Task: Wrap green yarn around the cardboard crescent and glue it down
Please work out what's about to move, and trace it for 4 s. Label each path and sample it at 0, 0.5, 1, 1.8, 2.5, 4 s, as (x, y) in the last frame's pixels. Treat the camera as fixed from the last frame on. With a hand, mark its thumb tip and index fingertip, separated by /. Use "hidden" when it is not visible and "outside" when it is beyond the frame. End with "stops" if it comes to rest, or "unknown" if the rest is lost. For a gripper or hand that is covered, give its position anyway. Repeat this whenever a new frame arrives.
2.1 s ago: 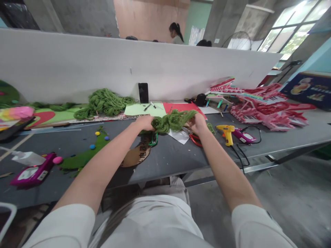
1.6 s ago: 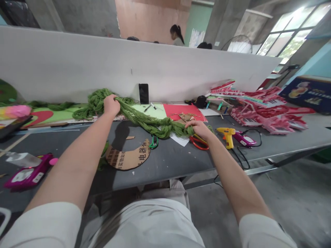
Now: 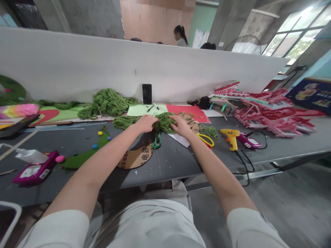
green yarn skein: (153, 123) (153, 125) (145, 123) (152, 125) (149, 126) (147, 126)
green yarn strand: hidden hidden hidden (158, 112) (145, 103) (152, 105)
left hand: (151, 127)/(159, 123) (149, 129)/(153, 126) (162, 127)/(165, 127) (156, 103)/(155, 108) (125, 78)/(131, 83) (142, 84)/(144, 89)
right hand: (173, 126)/(168, 119) (171, 126)/(170, 126) (169, 128)/(168, 127) (167, 132)/(166, 132) (173, 128)/(172, 127) (161, 129)/(159, 130)

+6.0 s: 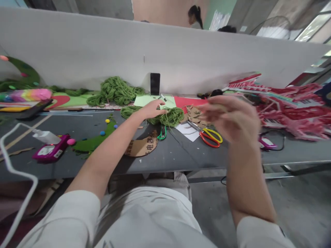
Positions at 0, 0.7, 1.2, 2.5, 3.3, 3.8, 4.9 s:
printed cardboard crescent: (140, 147) (145, 145) (137, 151) (147, 171) (146, 166) (147, 165) (151, 164)
green yarn strand: hidden (174, 131) (156, 131) (160, 153) (151, 151) (152, 149) (160, 144)
left hand: (167, 113)/(165, 107) (146, 156)/(140, 143) (141, 161)/(132, 148) (154, 183)/(143, 166) (146, 153)/(146, 155) (143, 146)/(144, 148) (146, 146)/(146, 147)

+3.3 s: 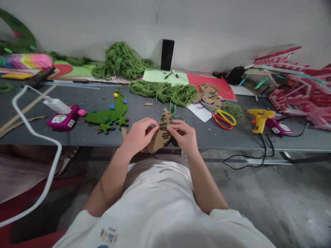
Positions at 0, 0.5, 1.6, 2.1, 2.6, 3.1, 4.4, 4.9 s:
printed cardboard crescent: (156, 141) (156, 140) (159, 139) (160, 139) (161, 141) (161, 142) (167, 143) (166, 143)
green yarn strand: (163, 125) (164, 124) (172, 120) (173, 120) (172, 119) (172, 120) (167, 122) (165, 123)
left hand: (158, 127)/(158, 130) (155, 120)/(155, 122) (157, 121)/(156, 123) (158, 120)/(157, 123) (159, 122)/(158, 123) (156, 123)/(156, 125) (160, 128)/(160, 128) (161, 126)/(160, 126)
right hand: (168, 128)/(167, 128) (168, 128)/(167, 129) (177, 122)/(179, 126) (178, 121)/(179, 124) (171, 128)/(172, 128) (175, 125)/(176, 128) unknown

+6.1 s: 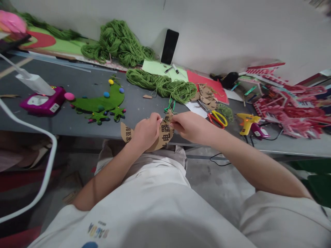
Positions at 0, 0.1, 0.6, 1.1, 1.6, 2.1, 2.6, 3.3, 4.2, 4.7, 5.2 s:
green yarn strand: (170, 122) (171, 122) (177, 117) (179, 118) (175, 117) (166, 116) (168, 115) (180, 121) (187, 116) (180, 119) (179, 120)
right hand: (173, 125)/(175, 130) (175, 127)/(178, 132) (180, 124)/(183, 130) (180, 124)/(180, 128) (174, 123)/(175, 126) (162, 116)/(162, 114) (150, 83)/(165, 91) (190, 128)/(192, 129) (193, 129)/(194, 131) (185, 125)/(180, 122) (179, 128)/(175, 121)

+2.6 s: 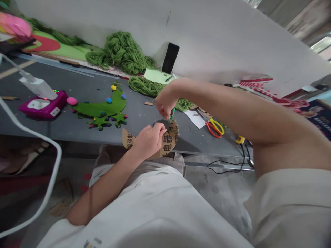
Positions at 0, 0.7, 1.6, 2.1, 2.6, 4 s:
green yarn strand: (169, 123) (181, 129) (188, 124) (181, 126) stops
right hand: (153, 92)/(167, 99) (191, 136)/(192, 137) (194, 137)/(195, 139) (186, 132)/(180, 130) (180, 136)/(176, 129) (180, 131)/(180, 136)

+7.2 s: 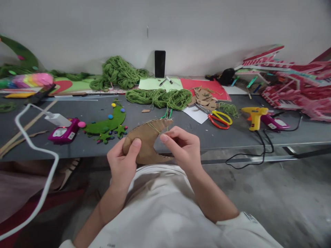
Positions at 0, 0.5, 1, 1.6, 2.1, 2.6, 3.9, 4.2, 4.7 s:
printed cardboard crescent: hidden (142, 146) (143, 164) (133, 185) (135, 184) (137, 184) (134, 100) (134, 105) (135, 108)
green yarn strand: (159, 131) (156, 134) (152, 136) (146, 148) (146, 151) (152, 149) (162, 109) (161, 113) (160, 116)
right hand: (162, 137)/(161, 144) (160, 139)/(160, 144) (157, 142)/(157, 147) (152, 150)/(150, 155) (152, 150)/(153, 153) (157, 148)/(159, 150) (162, 111)/(161, 117) (162, 118)/(161, 123) (162, 121)/(162, 129)

